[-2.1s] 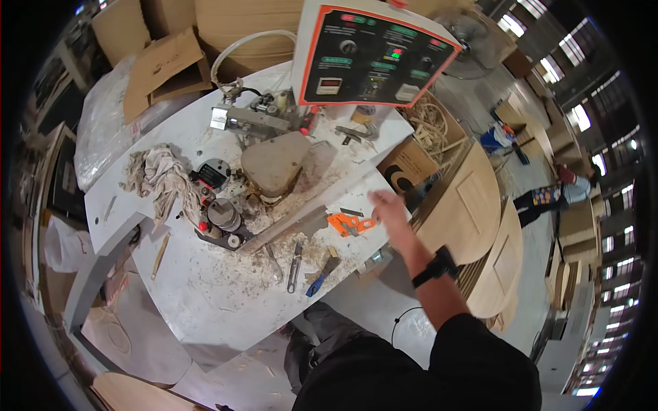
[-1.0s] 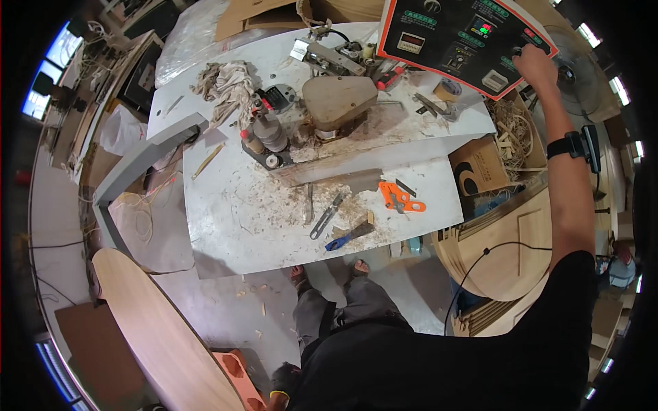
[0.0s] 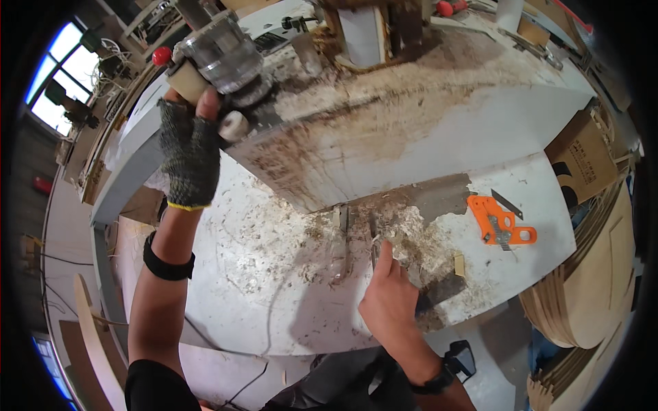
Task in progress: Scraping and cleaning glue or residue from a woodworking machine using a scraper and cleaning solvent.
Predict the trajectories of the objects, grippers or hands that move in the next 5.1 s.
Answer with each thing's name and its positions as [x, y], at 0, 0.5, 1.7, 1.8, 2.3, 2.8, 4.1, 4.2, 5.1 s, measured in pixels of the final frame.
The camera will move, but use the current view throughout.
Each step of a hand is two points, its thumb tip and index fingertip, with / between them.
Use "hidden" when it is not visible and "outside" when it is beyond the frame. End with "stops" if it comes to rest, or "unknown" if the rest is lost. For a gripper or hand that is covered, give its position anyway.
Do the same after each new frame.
metal utility knife: [376, 247] [406, 264] [325, 108] [313, 112] [320, 115] [314, 118] [311, 165] [303, 191] [254, 117]
left hand: [212, 91]/[205, 79] [228, 97]/[216, 68] [229, 95]/[203, 66] [227, 93]/[204, 68] [234, 93]/[210, 63] [232, 100]/[210, 68] [256, 176]/[218, 131] [247, 174]/[226, 145] [234, 81]/[199, 54]
right hand: [373, 287]/[391, 242] [424, 291]/[420, 267] [363, 136]/[361, 99] [351, 135]/[349, 100] [366, 161]/[365, 118] [356, 142]/[353, 104] [359, 204]/[350, 150] [348, 226]/[342, 166] [328, 136]/[291, 102]

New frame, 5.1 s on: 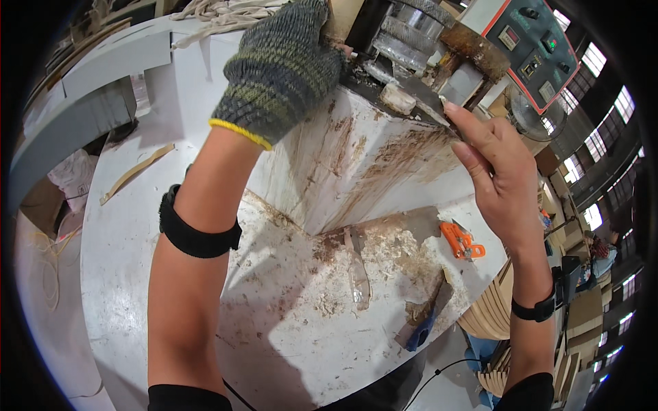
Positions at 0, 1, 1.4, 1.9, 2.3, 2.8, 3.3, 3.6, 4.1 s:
metal utility knife: [432, 103] [445, 96] [443, 105] [434, 101] [455, 97] [448, 107] [445, 111] [443, 102] [456, 114]
left hand: [332, 51]/outside [357, 60]/outside [358, 62]/outside [356, 63]/outside [354, 58]/outside [366, 65]/outside [370, 59]/outside [366, 57]/outside [355, 59]/outside
right hand: [460, 148]/[451, 110] [468, 113]/[448, 101] [467, 142]/[460, 107] [457, 130]/[449, 96] [477, 101]/[450, 94] [473, 120]/[449, 107] [466, 110]/[438, 110] [475, 129]/[458, 101] [477, 108]/[447, 103]

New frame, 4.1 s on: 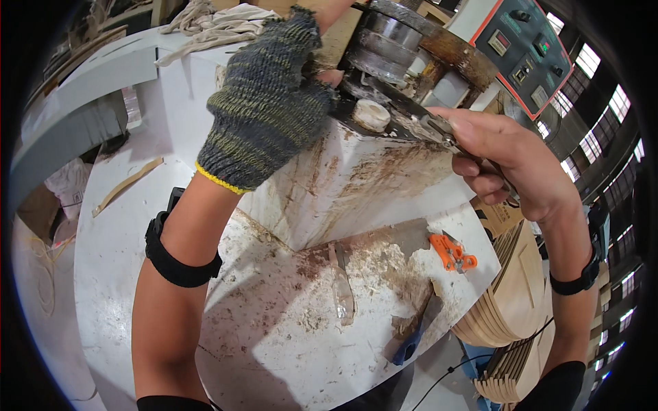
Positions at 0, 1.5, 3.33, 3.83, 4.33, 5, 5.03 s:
metal utility knife: [437, 127] [464, 207] hidden hidden [479, 156] [417, 109] [417, 108]
left hand: [330, 75]/[346, 1] [339, 54]/[314, 51] [308, 66]/[299, 63] [310, 66]/[295, 70] [323, 62]/[311, 62] [334, 64]/[324, 55] [334, 64]/[324, 55]
right hand: [458, 122]/[429, 116] [490, 212]/[454, 200] unknown

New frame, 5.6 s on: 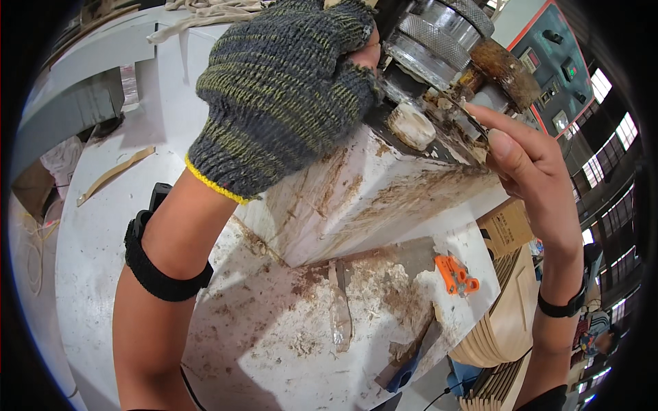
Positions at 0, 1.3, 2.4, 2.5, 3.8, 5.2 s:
metal utility knife: [471, 119] [474, 133] [482, 140] [490, 145] [466, 117] [508, 215]
left hand: [375, 56]/[361, 42] [380, 64]/[368, 46] [375, 64]/[366, 44] [377, 64]/[368, 43] [364, 60]/[346, 49] [465, 142]/[484, 93]
right hand: [496, 136]/[471, 109] [498, 129]/[461, 123] [511, 138]/[483, 136] [512, 146]/[486, 143] [494, 130]/[477, 155] [513, 227]/[501, 209]

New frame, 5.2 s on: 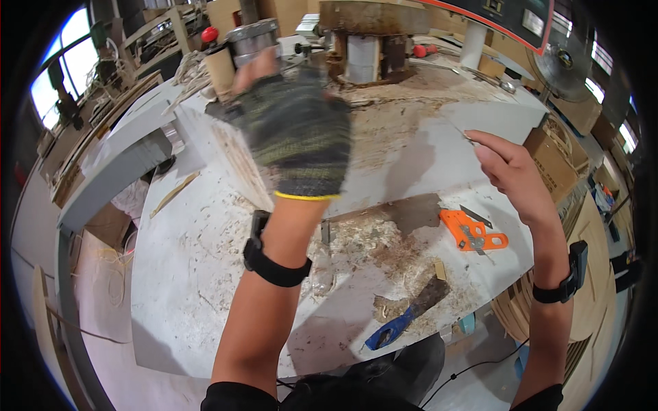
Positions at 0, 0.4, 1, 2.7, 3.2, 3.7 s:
metal utility knife: [471, 142] [496, 149] [498, 147] hidden hidden hidden
left hand: [327, 94]/[297, 60] [403, 269]/[392, 248] [266, 84]/[247, 94] [214, 69]/[218, 63] [210, 54]/[214, 55] [222, 55]/[229, 59]
right hand: [477, 152]/[465, 138] [505, 154]/[492, 145] [508, 153]/[492, 142] unknown

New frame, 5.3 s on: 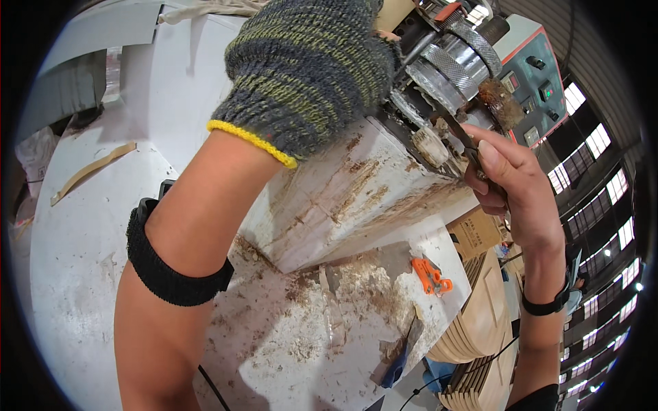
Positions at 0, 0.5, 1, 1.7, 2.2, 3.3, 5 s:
metal utility knife: [468, 146] [457, 158] [462, 150] [488, 158] [468, 229] [440, 288] hidden
left hand: [378, 37]/[344, 15] [378, 26]/[337, 2] [378, 33]/[338, 0] [365, 22]/outside [376, 44]/outside [187, 147]/[165, 170] [380, 28]/[338, 12]
right hand: [483, 144]/[455, 133] [473, 187]/[462, 143] [482, 162]/[461, 127] [509, 160]/[469, 144] [482, 245]/[454, 221] [445, 280]/[450, 260] [534, 191]/[525, 137]

